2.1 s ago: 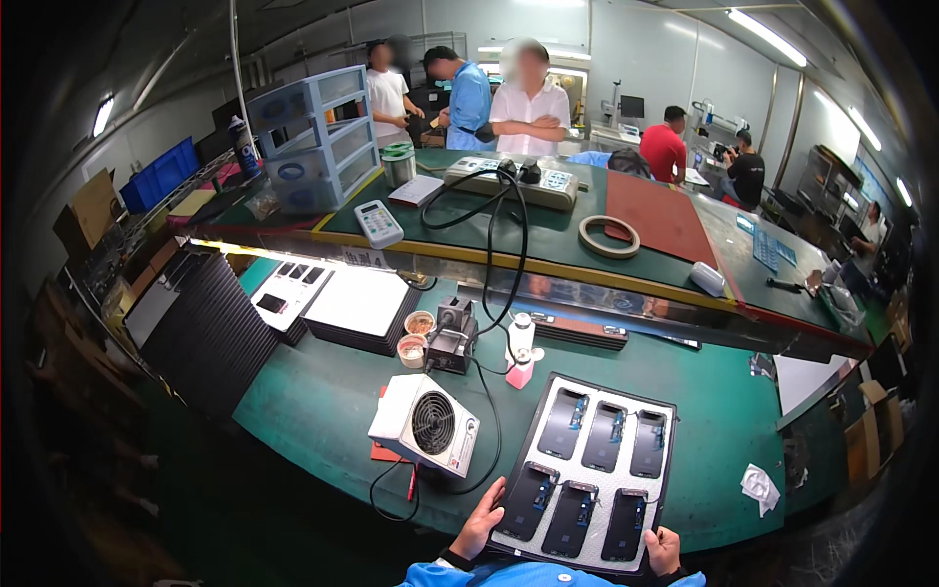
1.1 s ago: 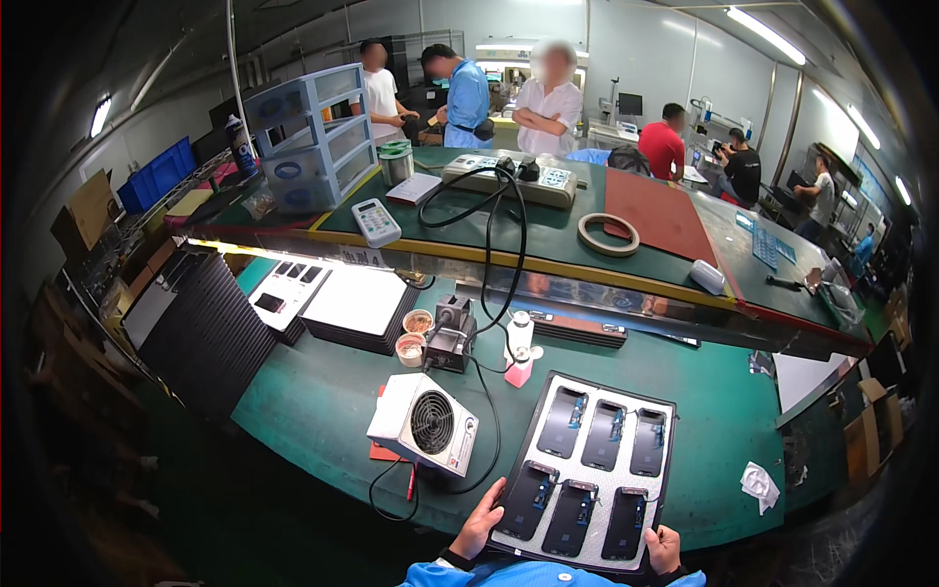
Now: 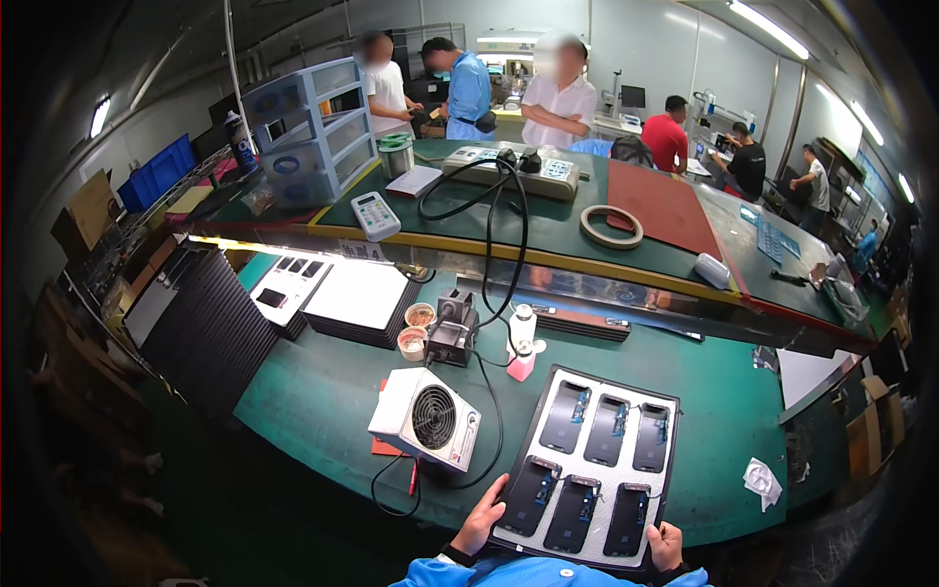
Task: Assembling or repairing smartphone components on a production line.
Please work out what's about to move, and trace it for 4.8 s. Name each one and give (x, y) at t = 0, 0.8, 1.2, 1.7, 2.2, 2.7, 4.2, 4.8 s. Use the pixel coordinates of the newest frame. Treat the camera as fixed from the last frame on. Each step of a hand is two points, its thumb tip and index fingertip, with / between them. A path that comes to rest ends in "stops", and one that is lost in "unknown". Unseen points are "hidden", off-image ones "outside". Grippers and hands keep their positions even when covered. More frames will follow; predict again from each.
right hand: (649, 528)/(654, 542) (649, 530)/(654, 544) (649, 530)/(652, 543) (650, 529)/(654, 542) (648, 524)/(654, 539) (659, 519)/(665, 531) (663, 525)/(665, 536) (671, 531)/(671, 544)

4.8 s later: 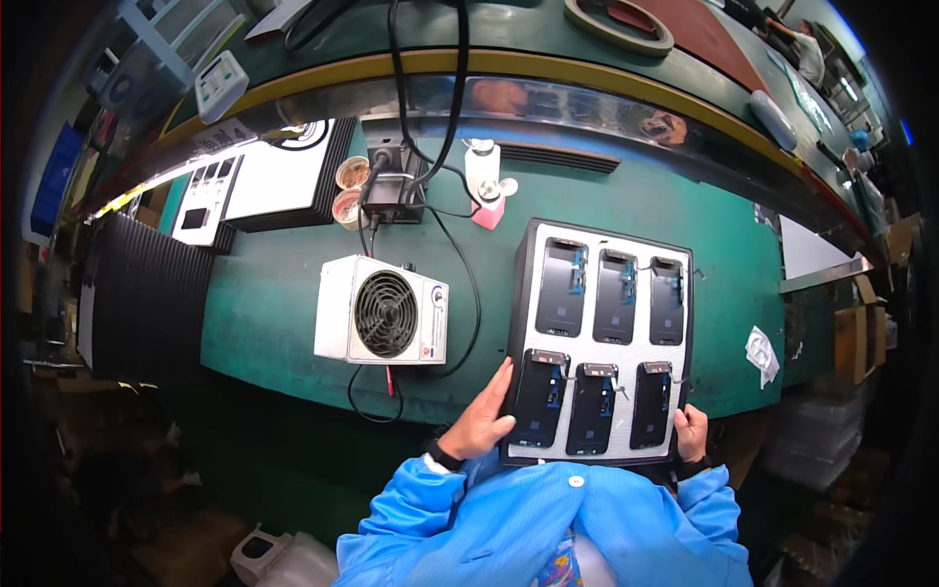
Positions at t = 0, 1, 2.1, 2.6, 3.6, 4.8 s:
left hand: (513, 422)/(508, 364) (554, 303)/(545, 287) (559, 296)/(547, 277) stops
right hand: (678, 411)/(678, 424) (672, 424)/(669, 413) (660, 410)/(657, 401) stops

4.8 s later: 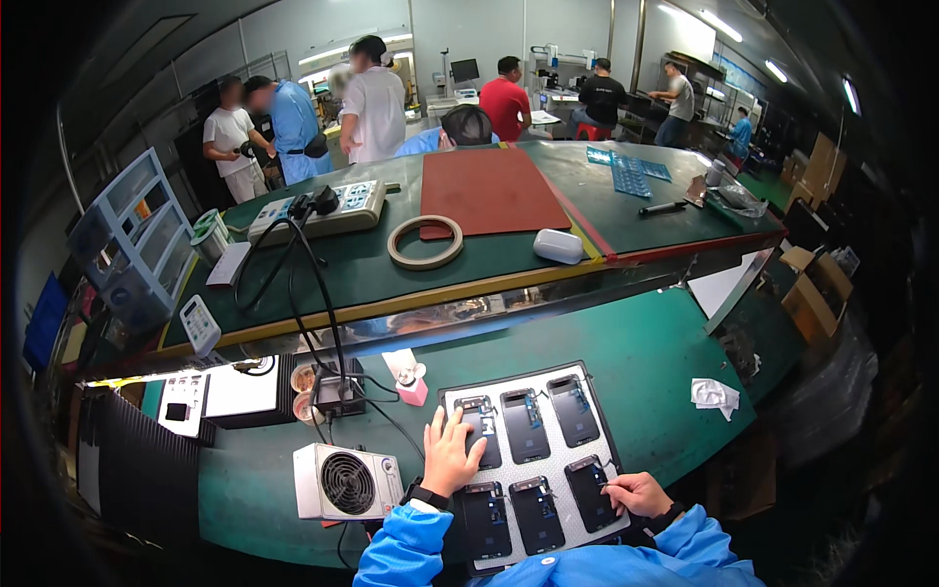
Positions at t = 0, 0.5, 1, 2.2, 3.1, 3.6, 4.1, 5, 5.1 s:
left hand: (481, 443)/(468, 430) (493, 438)/(478, 423) (497, 435)/(482, 420) (453, 439)/(448, 428) (432, 432)/(431, 416) (446, 446)/(444, 431) (440, 438)/(442, 426) (469, 454)/(472, 440) (469, 457)/(472, 440)
right hand: (609, 490)/(603, 495) (615, 479)/(617, 486) (617, 479)/(616, 486) (598, 494)/(593, 497) outside outside outside outside outside

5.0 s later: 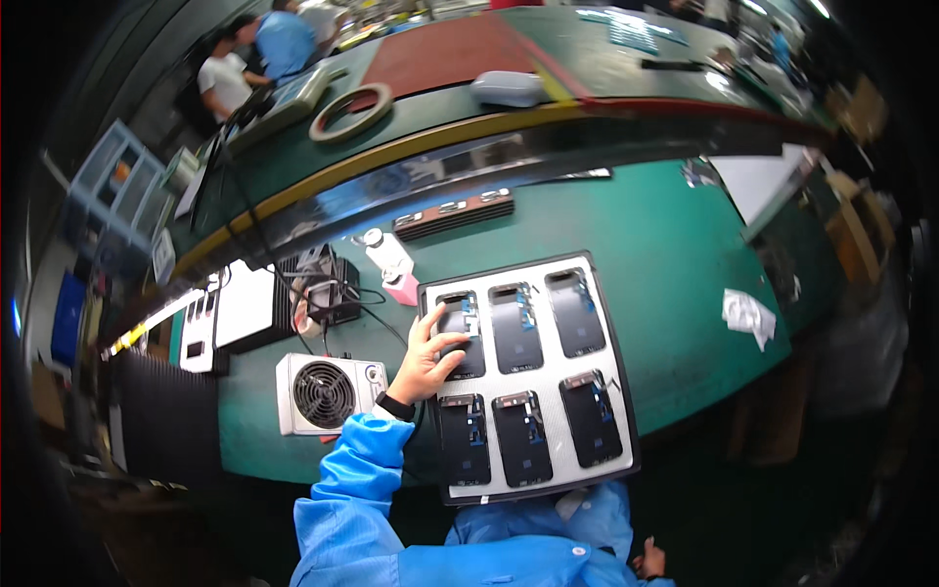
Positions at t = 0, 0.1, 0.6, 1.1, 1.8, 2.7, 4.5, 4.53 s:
left hand: (458, 358)/(462, 341) (458, 361)/(461, 341) (454, 516)/(421, 447) (435, 487)/(423, 453) (443, 497)/(419, 459) (440, 498)/(421, 452) (404, 355)/(408, 330) (407, 358)/(410, 331)
right hand: (648, 538)/(641, 553) (653, 537)/(655, 539) (667, 478)/(670, 486) (639, 462)/(643, 465) (632, 453)/(637, 451) (663, 461)/(663, 459) (661, 332)/(652, 345) (661, 332)/(652, 345)

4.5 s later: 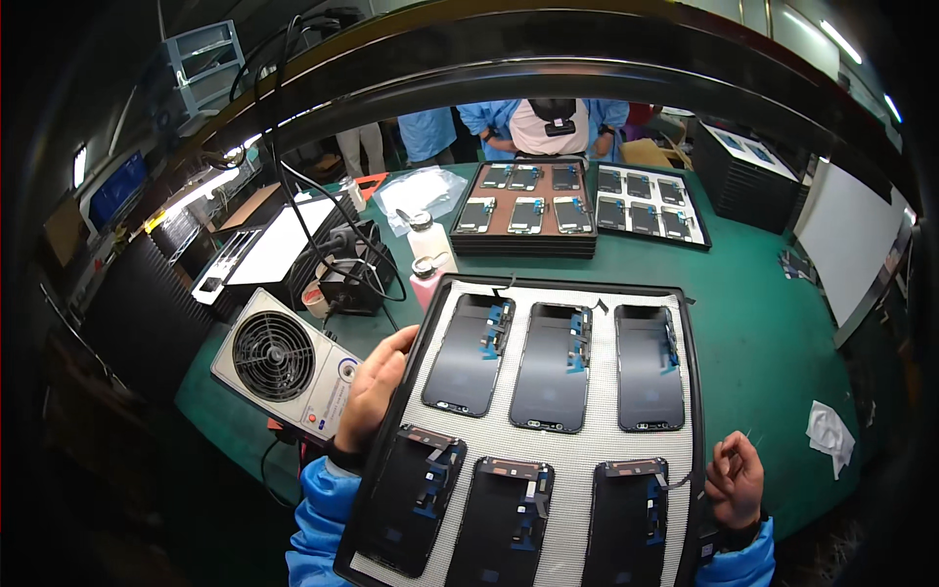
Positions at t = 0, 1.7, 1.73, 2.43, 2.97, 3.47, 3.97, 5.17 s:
left hand: (398, 355)/(420, 329) (398, 375)/(429, 335) stops
right hand: (745, 434)/(730, 449) (719, 451)/(703, 452) stops

